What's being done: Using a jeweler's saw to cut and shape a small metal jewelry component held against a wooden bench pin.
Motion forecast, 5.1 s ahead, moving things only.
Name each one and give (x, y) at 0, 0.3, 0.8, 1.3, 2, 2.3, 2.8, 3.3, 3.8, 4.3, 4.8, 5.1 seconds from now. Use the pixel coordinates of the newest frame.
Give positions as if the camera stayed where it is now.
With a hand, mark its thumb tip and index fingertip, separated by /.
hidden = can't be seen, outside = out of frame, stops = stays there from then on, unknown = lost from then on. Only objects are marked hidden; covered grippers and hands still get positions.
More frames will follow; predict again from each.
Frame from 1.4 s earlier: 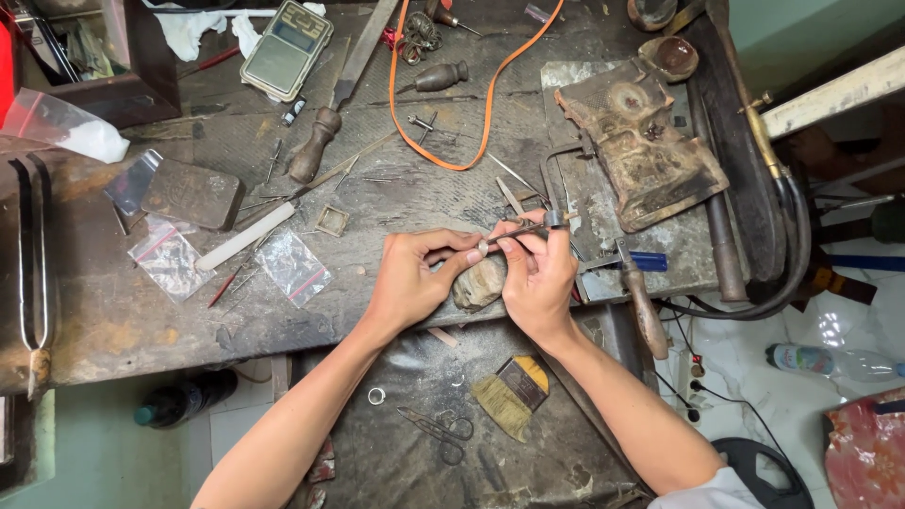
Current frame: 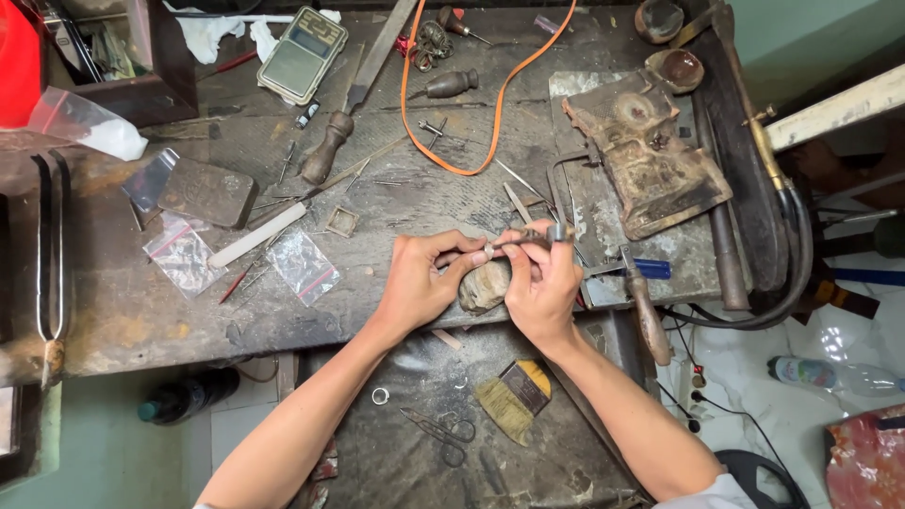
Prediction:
right hand: (513, 241)/(522, 228) (513, 241)/(524, 228) (512, 245)/(525, 236) (510, 244)/(523, 235) (513, 246)/(527, 232) (512, 248)/(524, 236) (512, 247)/(525, 240) (511, 247)/(525, 237) (506, 248)/(523, 241) stops

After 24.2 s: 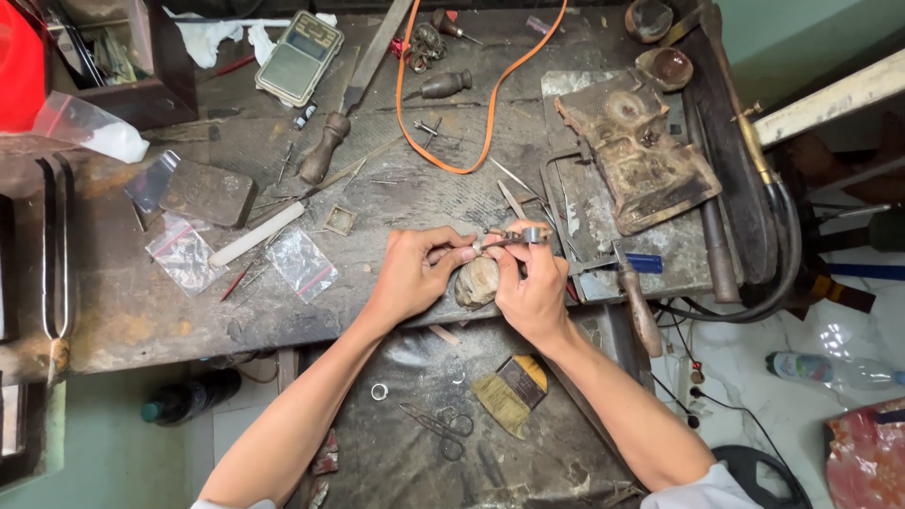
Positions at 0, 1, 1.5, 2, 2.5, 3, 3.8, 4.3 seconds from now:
metal spring dividers: (516, 238) (554, 234) (538, 265) (539, 261) (538, 260) (537, 259) stops
left hand: (470, 252)/(474, 250) (473, 251)/(479, 233) (473, 252)/(479, 222) (475, 253)/(476, 221) (482, 259)/(475, 222) (482, 260)/(473, 218) (479, 258)/(474, 234) (472, 249)/(467, 227)
right hand: (491, 243)/(500, 237) (526, 235)/(540, 229) (514, 250)/(527, 253) (514, 250)/(528, 250) (513, 250)/(527, 250) (513, 251)/(527, 249) stops

